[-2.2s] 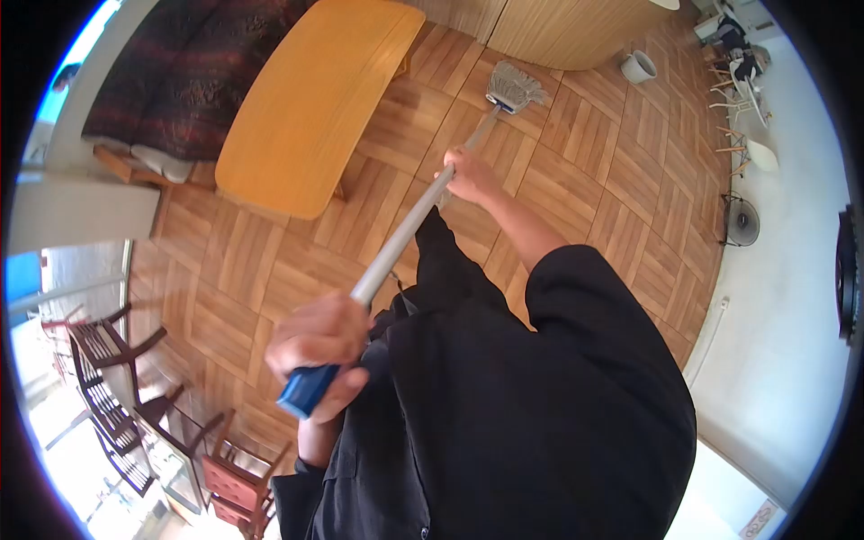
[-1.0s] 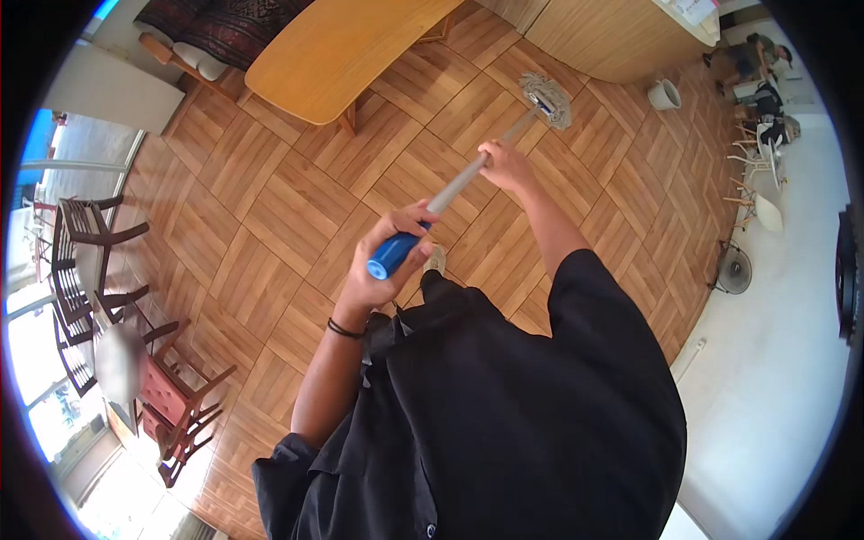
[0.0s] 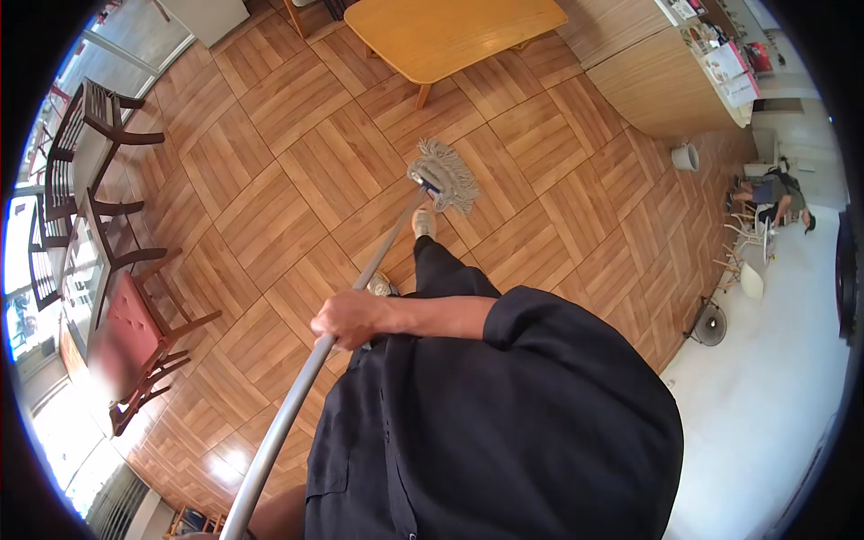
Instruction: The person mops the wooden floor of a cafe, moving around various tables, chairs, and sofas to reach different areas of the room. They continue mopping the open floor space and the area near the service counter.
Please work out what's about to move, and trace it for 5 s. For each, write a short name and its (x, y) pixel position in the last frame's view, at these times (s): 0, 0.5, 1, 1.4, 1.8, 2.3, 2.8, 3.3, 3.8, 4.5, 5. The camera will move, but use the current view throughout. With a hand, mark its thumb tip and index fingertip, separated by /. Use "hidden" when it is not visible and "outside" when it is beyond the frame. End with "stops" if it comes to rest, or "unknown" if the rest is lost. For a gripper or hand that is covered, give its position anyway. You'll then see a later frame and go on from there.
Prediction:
string mop with silver pole and blue grip: (494, 162) (509, 124) (415, 195) (356, 297) (474, 138) (500, 169) (506, 233) (516, 157) (408, 277) (287, 237) (184, 166)

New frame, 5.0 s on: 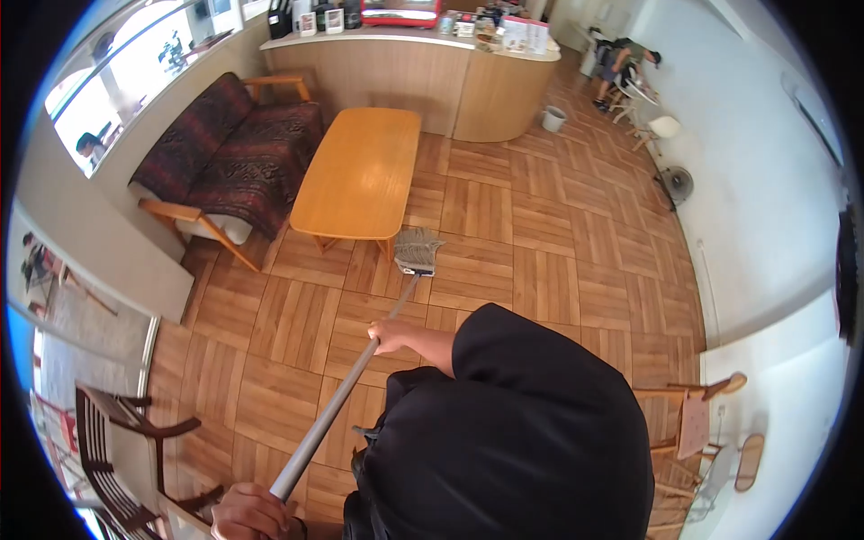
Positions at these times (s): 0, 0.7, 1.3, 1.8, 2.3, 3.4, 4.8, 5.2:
string mop with silver pole and blue grip: (369, 352) (248, 368) (180, 253) (153, 255) (111, 299) (73, 278) (146, 194) (218, 140)
left hand: outside/(255, 533) (96, 386)/(98, 376) (63, 273)/(64, 275) (52, 297)/(54, 291) (32, 341)/(34, 339) unknown
right hand: (373, 352)/(376, 340) (310, 371)/(319, 367) (227, 277)/(232, 278) (199, 274)/(205, 274) (161, 312)/(167, 313) (118, 271)/(123, 272) (167, 214)/(172, 214) (240, 150)/(244, 145)

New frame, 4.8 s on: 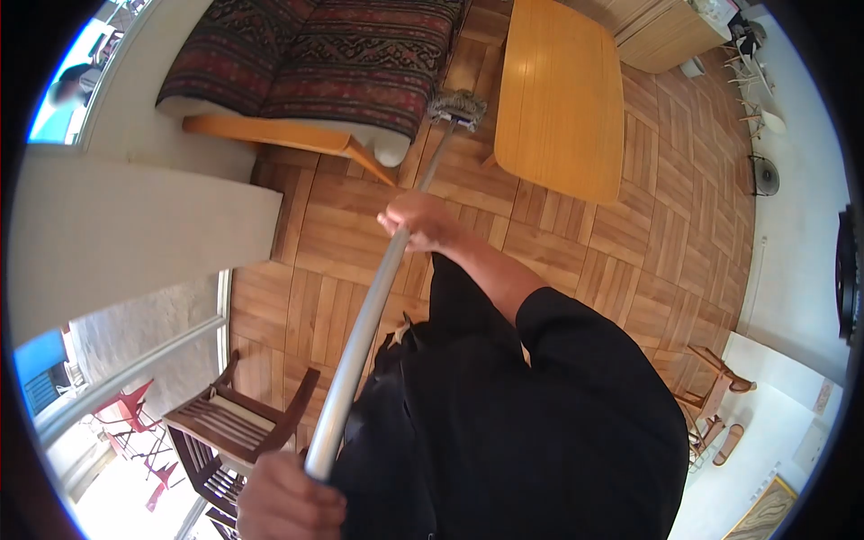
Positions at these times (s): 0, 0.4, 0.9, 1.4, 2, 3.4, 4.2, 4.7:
string mop with silver pole and blue grip: (397, 246) (468, 37) (469, 121) (518, 371) (664, 387) (740, 341) (779, 207) (781, 136)
left hand: outside (479, 76)/(466, 63) (466, 304)/(447, 280) unknown
right hand: (383, 221)/(405, 223) (464, 48)/(469, 40) (444, 161)/(448, 142) (455, 462)/(437, 444) (594, 388)/(590, 376) (726, 339)/(724, 336) (756, 211)/(756, 205) (753, 134)/(753, 131)

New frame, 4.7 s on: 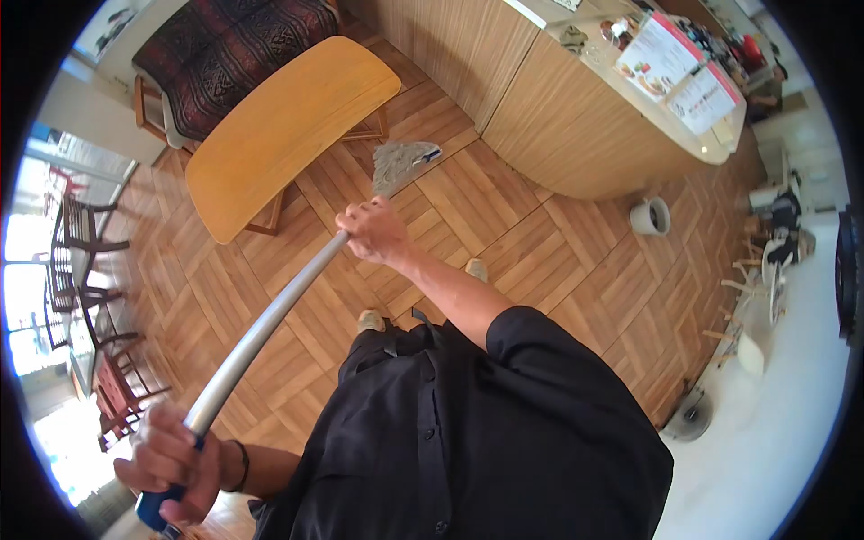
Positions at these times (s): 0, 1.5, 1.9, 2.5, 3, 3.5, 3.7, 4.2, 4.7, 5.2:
string mop with silver pole and blue grip: (335, 244) (663, 315) (548, 83) (544, 109) (549, 180) (502, 88) (480, 50) (525, 164) (560, 185) (537, 98)
left hand: (178, 521)/(164, 482) (768, 432)/(758, 433) (671, 130)/(652, 127) (598, 214)/(580, 208) (557, 291)/(550, 293) (480, 238)/(475, 245) (475, 239)/(471, 246) (443, 284)/(443, 290) (475, 329)/(479, 340) (583, 158)/(574, 147)
right hand: (347, 235)/(350, 229) (594, 306)/(599, 297) (493, 98)/(493, 91) (575, 143)/(586, 159) (664, 283)/(669, 294) (557, 142)/(564, 162) (511, 85)/(519, 103) (614, 264)/(620, 273) (652, 272)/(656, 277) (563, 135)/(567, 147)

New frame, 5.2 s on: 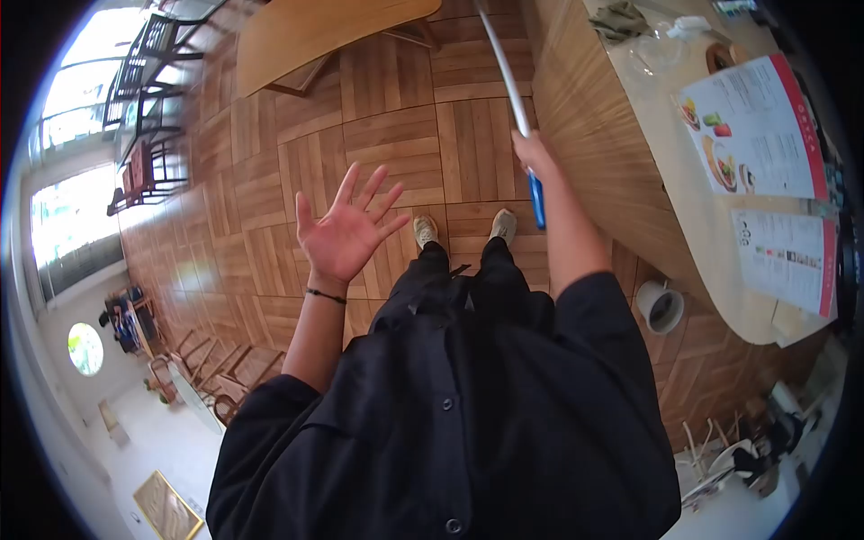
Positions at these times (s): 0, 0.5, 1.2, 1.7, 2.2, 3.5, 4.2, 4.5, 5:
string mop with silver pole and blue grip: (508, 76) (540, 192) (507, 83) (537, 160) (554, 151) (476, 247) (360, 72) (350, 90) (363, 257)
left hand: (301, 193)/(365, 165) (326, 188)/(398, 150) (286, 236)/(355, 178) (363, 301)/(372, 307) (375, 250)/(375, 249) (320, 338)/(328, 338) (241, 318)/(248, 316) (217, 299)/(225, 295) (196, 292)/(202, 287)
right hand: (513, 137)/(518, 154) (568, 411)/(573, 416) (534, 145)/(542, 168) (563, 300)/(568, 306) (603, 281)/(604, 301) (481, 405)/(487, 418) (375, 107)/(373, 122) (370, 128)/(368, 154) (361, 370)/(369, 383)

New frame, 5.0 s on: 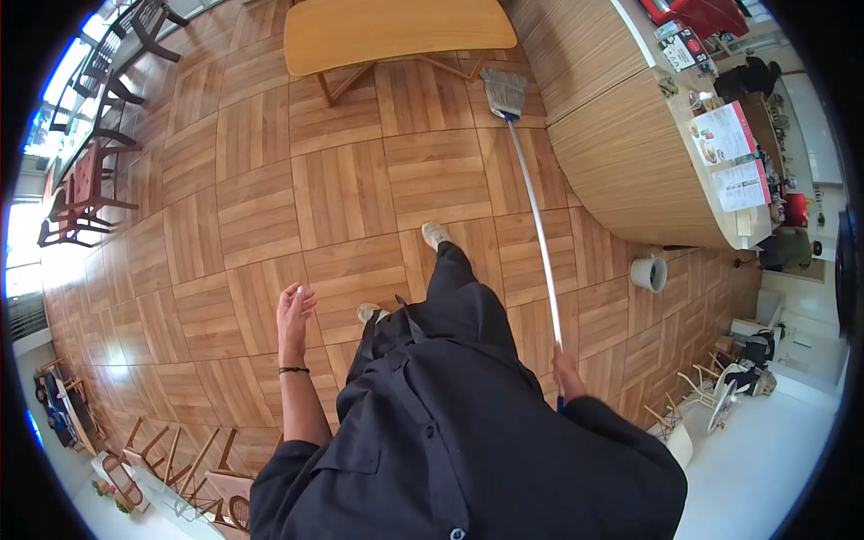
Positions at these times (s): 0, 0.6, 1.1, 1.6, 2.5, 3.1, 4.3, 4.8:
string mop with silver pole and blue grip: (539, 227) (456, 221) (215, 179) (84, 214) (68, 251) (30, 272) hidden hidden
left hand: (299, 288)/(299, 284) (255, 335)/(235, 284) (118, 213)/(125, 236) unknown
right hand: (554, 341)/(552, 360) (473, 216)/(448, 230) (279, 184)/(284, 172) (145, 218)/(148, 211) (124, 228)/(128, 226) (67, 255)/(69, 256) (38, 309)/(38, 308) unknown

